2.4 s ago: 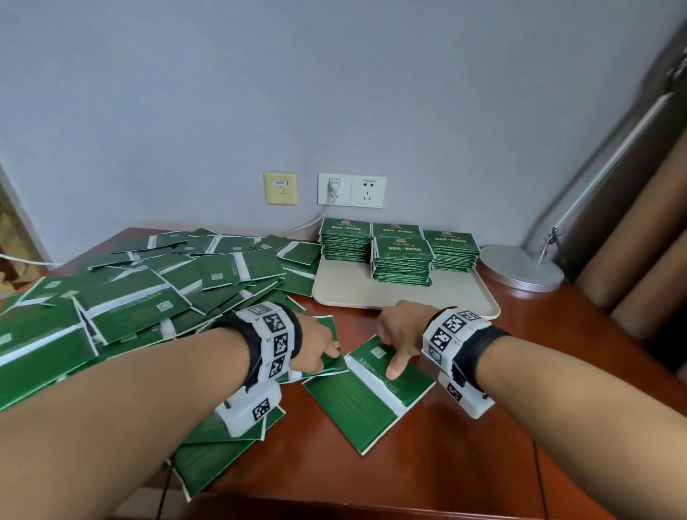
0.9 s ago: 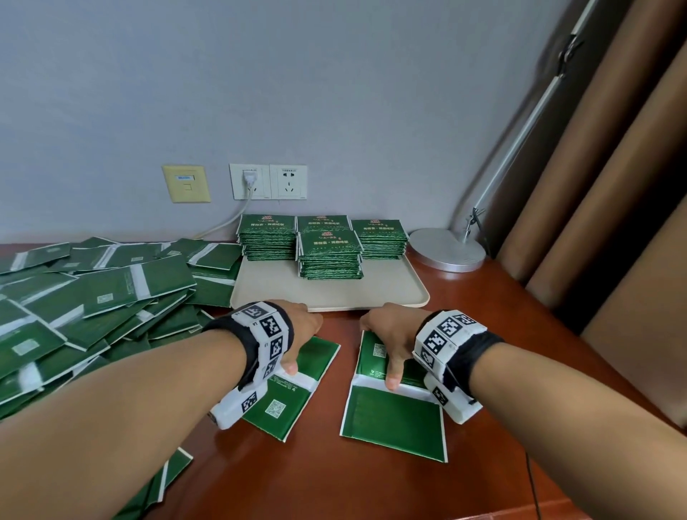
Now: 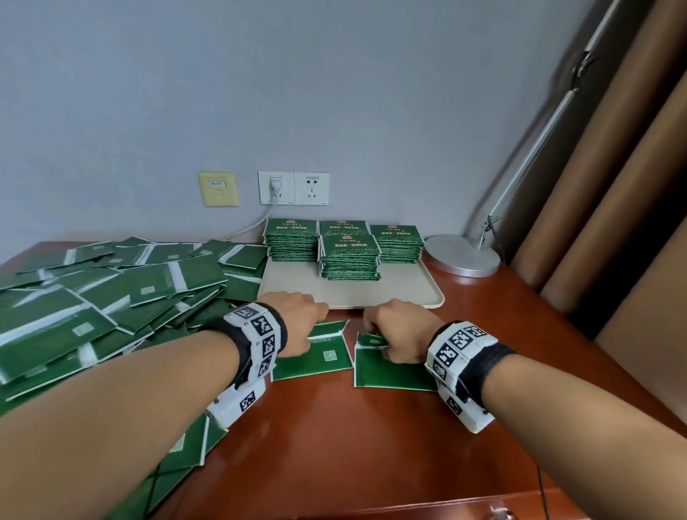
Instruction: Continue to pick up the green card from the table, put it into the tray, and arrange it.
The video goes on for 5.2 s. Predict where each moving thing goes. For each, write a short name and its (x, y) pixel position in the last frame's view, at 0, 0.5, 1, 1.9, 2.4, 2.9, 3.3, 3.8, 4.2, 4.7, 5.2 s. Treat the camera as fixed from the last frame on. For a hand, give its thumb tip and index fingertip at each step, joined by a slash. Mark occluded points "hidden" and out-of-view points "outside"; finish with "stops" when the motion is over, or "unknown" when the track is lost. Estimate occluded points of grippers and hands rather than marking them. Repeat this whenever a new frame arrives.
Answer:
green card: (313, 354) (333, 355) (336, 358) (334, 322) (305, 267) (316, 287) (297, 279) (295, 266) (297, 264) (294, 270) (294, 270)
green card: (389, 367) (375, 376) (367, 379) (374, 335) (394, 265) (395, 283) (402, 277) (396, 268) (395, 265) (403, 269) (403, 269)
left hand: (308, 338)/(315, 323) (310, 377)/(319, 340) (305, 369)/(327, 332) (317, 317)/(318, 309) (282, 260)/(288, 266) (319, 303)/(320, 288) (323, 308)/(316, 282) (328, 308)/(315, 273) (328, 306)/(315, 269) (267, 309)/(271, 287) (162, 407)/(183, 365)
right hand: (387, 353)/(374, 333) (395, 391)/(395, 368) (394, 386)/(380, 368) (382, 341)/(383, 327) (409, 264)/(408, 265) (396, 297)/(398, 287) (386, 295)/(398, 289) (382, 293)/(387, 271) (382, 291)/(388, 268) (330, 314)/(337, 299) (236, 388)/(245, 374)

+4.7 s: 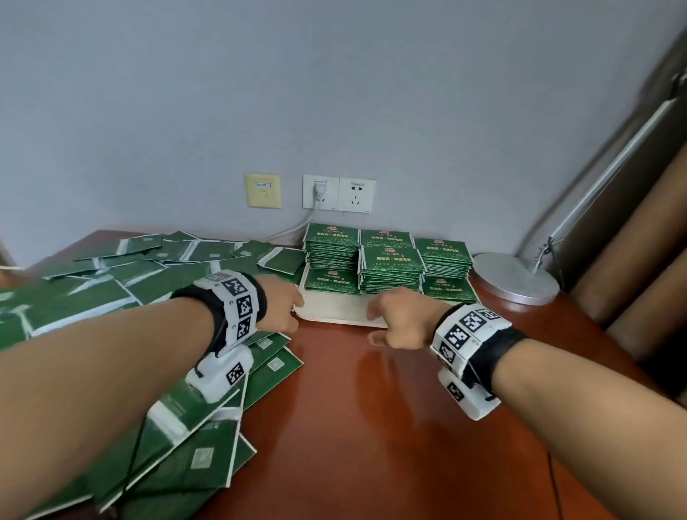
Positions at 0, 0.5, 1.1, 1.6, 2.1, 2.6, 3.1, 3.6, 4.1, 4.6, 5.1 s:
green card: (166, 423) (176, 426) (211, 420) (312, 413) (348, 395) (339, 392) (341, 389) (353, 373) (373, 392) (379, 393) (386, 393)
green card: (268, 372) (258, 371) (326, 376) (423, 395) (466, 408) (460, 414) (459, 411) (438, 383) (421, 386) (408, 390) (409, 389)
left hand: (302, 324)/(307, 299) (190, 420)/(214, 375) (224, 423)/(239, 378) (345, 373)/(338, 366) (367, 373)/(370, 346) (350, 380)/(357, 347) (354, 381)/(350, 332) (357, 351)/(360, 334) (361, 413)/(371, 370) (366, 410)/(378, 368) (367, 404)/(378, 369)
right hand: (368, 336)/(375, 319) (265, 408)/(274, 393) (347, 399)/(367, 378) (423, 429)/(432, 392) (461, 399)/(454, 373) (448, 392)/(433, 364) (446, 389)/(429, 350) (439, 363)/(433, 351) (447, 415)/(442, 391) (425, 410)/(425, 393) (428, 403)/(431, 390)

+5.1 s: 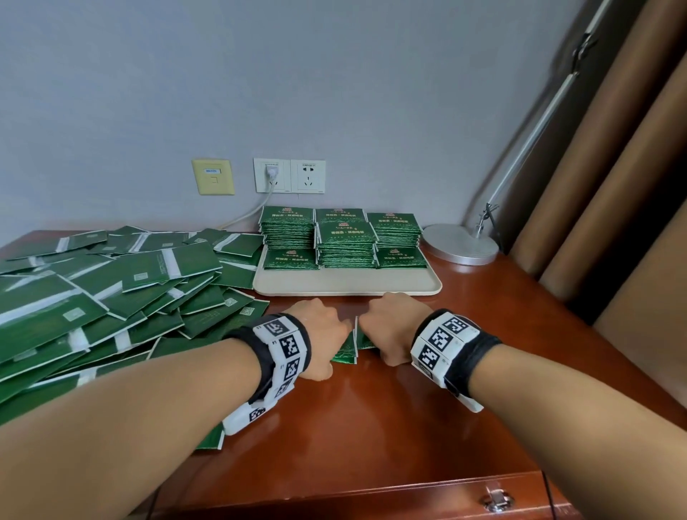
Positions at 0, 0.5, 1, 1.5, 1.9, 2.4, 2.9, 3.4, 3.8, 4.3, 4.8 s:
green card: (346, 346) (343, 344) (340, 324) (307, 241) (303, 247) (304, 257) (306, 258) (304, 257) (292, 255) stops
green card: (365, 338) (364, 335) (368, 314) (403, 245) (398, 251) (392, 256) (392, 255) (390, 255) (400, 255) stops
green card: hidden hidden hidden hidden hidden hidden hidden hidden hidden (44, 446) (55, 434)
green card: (211, 437) (211, 437) (211, 437) (211, 437) (211, 437) (211, 437) (211, 437) (211, 437) (211, 437) (211, 437) (177, 400)
left hand: (329, 358)/(338, 327) (317, 347)/(338, 329) (323, 318)/(330, 318) (291, 242)/(290, 237) (281, 242)/(287, 241) (291, 262)/(291, 255) (302, 267)/(314, 252) (300, 268)/(309, 248) (285, 271)/(293, 251) (187, 333)/(204, 311) (63, 420)/(122, 373)
right hand: (384, 350)/(385, 337) (378, 349)/(380, 334) (390, 322)/(381, 311) (421, 249)/(417, 250) (416, 247)/(406, 250) (395, 267)/(390, 259) (390, 270)/(386, 254) (388, 276)/(386, 250) (376, 272)/(375, 263) (251, 344)/(242, 332) (185, 400)/(188, 360)

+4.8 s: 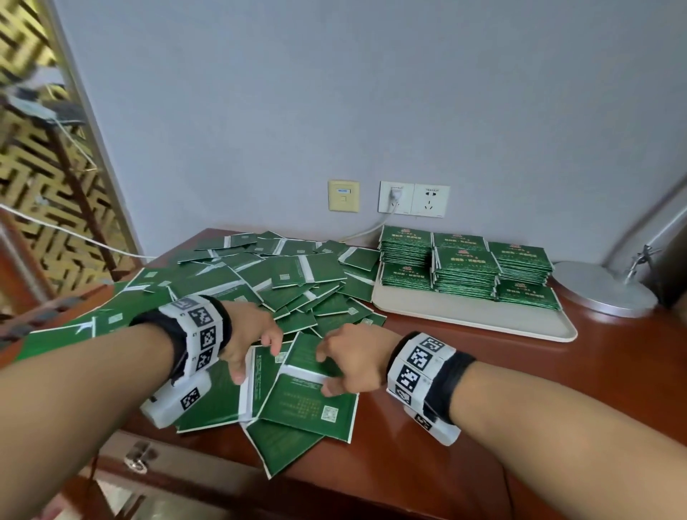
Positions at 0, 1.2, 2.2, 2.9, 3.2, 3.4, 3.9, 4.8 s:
green card: (231, 391) (404, 403) (441, 382) (438, 354) (439, 364) (446, 366) (458, 369) (458, 373)
green card: (311, 388) (505, 417) (527, 417) (525, 381) (516, 389) (501, 385) (495, 381) (489, 375)
left hand: (239, 382)/(275, 355) (423, 388)/(398, 355) (436, 358)/(451, 333) (413, 320)/(434, 326) (425, 373)/(438, 349) (429, 381)/(438, 354) (442, 388)/(438, 356) (429, 365)/(444, 356)
right hand: (321, 390)/(320, 356) (501, 404)/(501, 376) (531, 397)/(515, 353) (541, 355)/(525, 343) (533, 407)/(523, 372) (539, 404)/(540, 386) (524, 403)/(523, 379) (516, 395)/(512, 377)

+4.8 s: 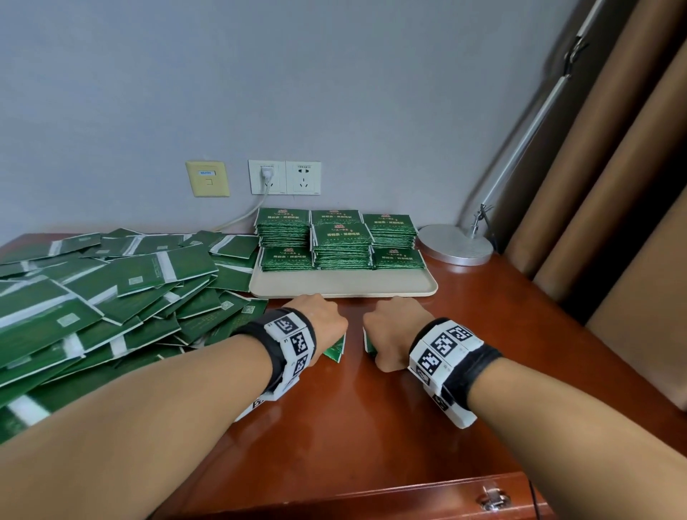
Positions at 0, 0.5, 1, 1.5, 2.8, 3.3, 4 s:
green card: (336, 347) (333, 345) (333, 294) (294, 242) (298, 255) (283, 254) (283, 254)
green card: (368, 342) (369, 344) (375, 296) (392, 243) (388, 255) (396, 255) (396, 255)
left hand: (308, 346)/(322, 334) (303, 335)/(315, 333) (316, 287)/(320, 288) (273, 241)/(282, 242) (294, 272)/(302, 245) (242, 287)/(242, 281) (198, 337)/(216, 326)
right hand: (386, 356)/(383, 339) (389, 355)/(378, 334) (387, 296)/(389, 294) (405, 242)/(401, 247) (375, 274)/(377, 246) (332, 282)/(339, 274) (247, 354)/(238, 333)

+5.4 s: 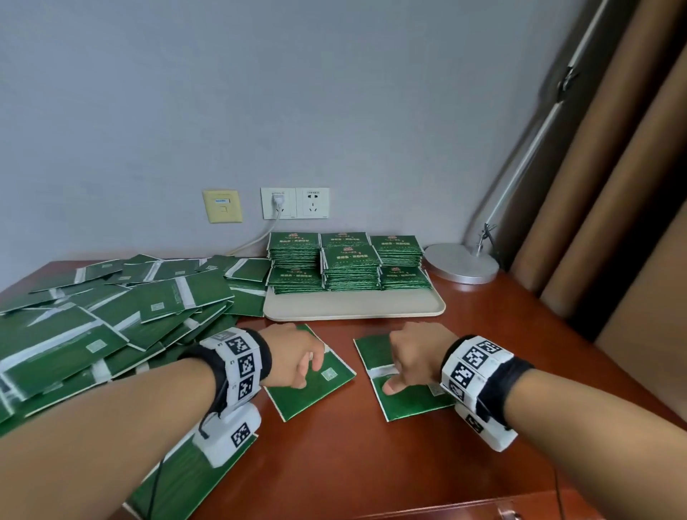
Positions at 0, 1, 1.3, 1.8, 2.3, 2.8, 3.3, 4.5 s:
green card: (309, 375) (312, 381) (312, 383) (311, 382) (316, 374) (319, 362) (330, 364) (333, 358)
green card: (399, 377) (395, 375) (395, 377) (396, 373) (395, 373) (388, 366) (370, 373) (370, 356)
left hand: (306, 381)/(316, 371) (315, 359)/(330, 337) (314, 362)/(317, 335) (317, 360)/(311, 335) (319, 355)/(307, 339) (305, 364)/(313, 344) (305, 382)/(326, 350) (316, 355)/(327, 353)
right hand: (385, 389)/(415, 364) (393, 365)/(390, 339) (395, 365)/(379, 329) (393, 364)/(386, 335) (391, 362)/(379, 331) (400, 361)/(393, 340) (401, 382)/(389, 371) (392, 358)/(388, 351)

